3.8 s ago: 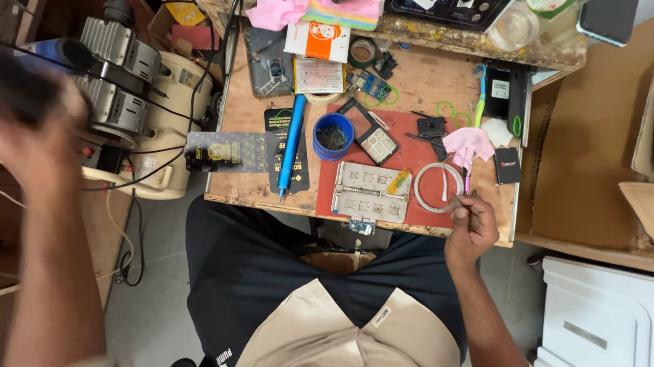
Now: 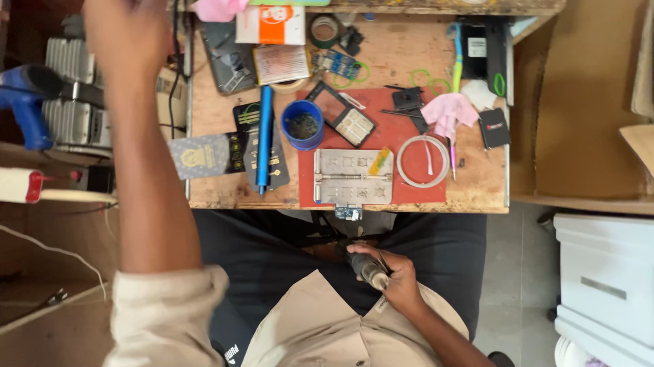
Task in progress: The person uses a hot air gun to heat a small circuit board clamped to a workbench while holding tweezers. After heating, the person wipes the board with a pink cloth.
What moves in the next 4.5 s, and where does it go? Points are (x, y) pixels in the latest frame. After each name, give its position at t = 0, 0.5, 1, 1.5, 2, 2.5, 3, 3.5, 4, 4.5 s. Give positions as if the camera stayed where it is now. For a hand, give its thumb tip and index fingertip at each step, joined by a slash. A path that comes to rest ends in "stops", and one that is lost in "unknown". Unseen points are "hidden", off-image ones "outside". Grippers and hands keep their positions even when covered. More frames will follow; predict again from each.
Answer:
black hot air gun: (364, 265) (360, 256) (334, 250) (332, 230) (333, 223) (334, 223) (334, 222) (334, 223) (320, 240) (291, 243)
metal tweezers: hidden (379, 250) (382, 243) (373, 251) (357, 256) (357, 254) (357, 254) (349, 263) (357, 272) (354, 283)
left hand: outside/(167, 6) (335, 283)/(339, 240) (331, 256)/(346, 234) (341, 243)/(343, 214) (343, 236)/(341, 205) (342, 236)/(340, 205) (342, 236)/(339, 206) (344, 235)/(339, 204) (322, 252)/(328, 227) (296, 273)/(279, 229)
right hand: (358, 274)/(355, 248) (356, 271)/(357, 245) (382, 263)/(371, 250) (374, 255)/(364, 253) (357, 262)/(351, 253) (357, 261)/(350, 254) (357, 260)/(350, 253) (350, 267)/(341, 263) (359, 279)/(351, 281) (394, 296)/(396, 283)

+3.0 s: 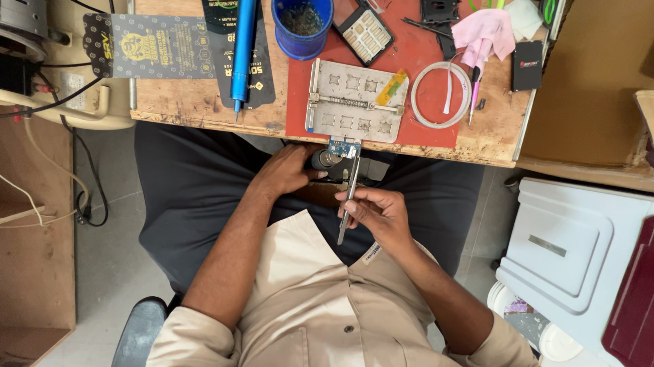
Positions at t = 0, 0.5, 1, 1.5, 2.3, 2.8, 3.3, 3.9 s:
black hot air gun: (324, 159) (324, 159) (306, 178) (279, 175) (285, 241) (300, 169) (323, 96) (307, 97)
metal tweezers: (348, 198) (338, 206) (349, 218) (348, 230) (346, 257) (357, 228) (364, 208) (347, 206)
left hand: (332, 176)/(331, 141) (335, 175)/(332, 138) (308, 191)/(317, 164) (283, 214)/(264, 155) (264, 314)/(257, 284) (341, 245)/(347, 139) (337, 159)/(365, 111) (323, 150)/(347, 95)
right hand: (349, 204)/(340, 196) (338, 212)/(327, 206) (352, 225)/(341, 227) (405, 250)/(411, 236) (358, 222)/(348, 193) (384, 209)/(409, 158) (366, 198)/(349, 199) (349, 203)/(335, 186)

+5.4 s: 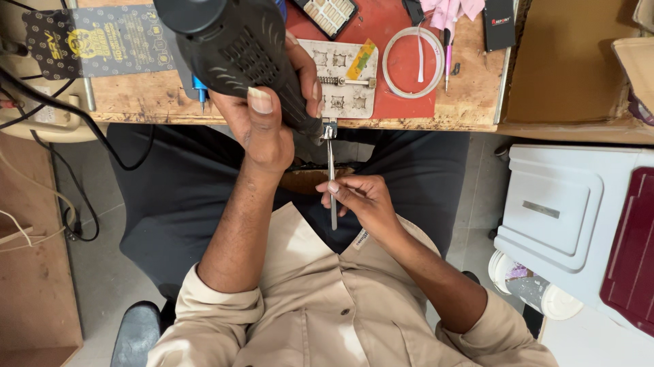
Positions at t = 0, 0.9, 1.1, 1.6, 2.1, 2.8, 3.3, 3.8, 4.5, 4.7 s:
black hot air gun: (237, 56) (238, 56) (234, 54) (236, 55) (234, 56) (232, 55) (233, 55) (225, 53) stops
left hand: (264, 103)/(283, 45) (263, 101)/(286, 46) (260, 102)/(283, 46) (261, 100)/(285, 47) (260, 103)/(284, 45) (258, 101)/(285, 45) (257, 102)/(284, 50) (251, 99)/(278, 47) stops

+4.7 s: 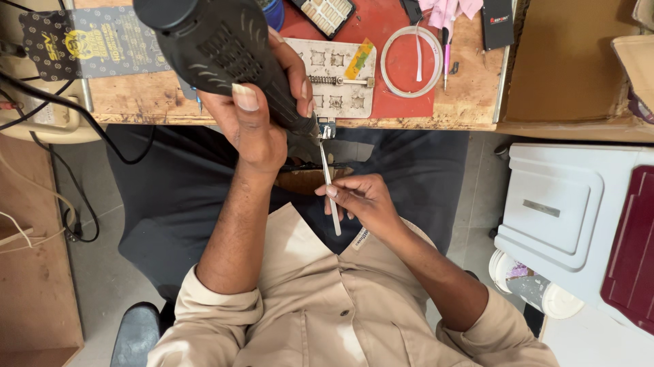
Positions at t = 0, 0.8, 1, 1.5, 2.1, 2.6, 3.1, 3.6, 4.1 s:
left hand: (248, 98)/(274, 42) (244, 95)/(285, 63) (245, 93)/(286, 65) (246, 93)/(283, 55) (250, 97)/(275, 47) stops

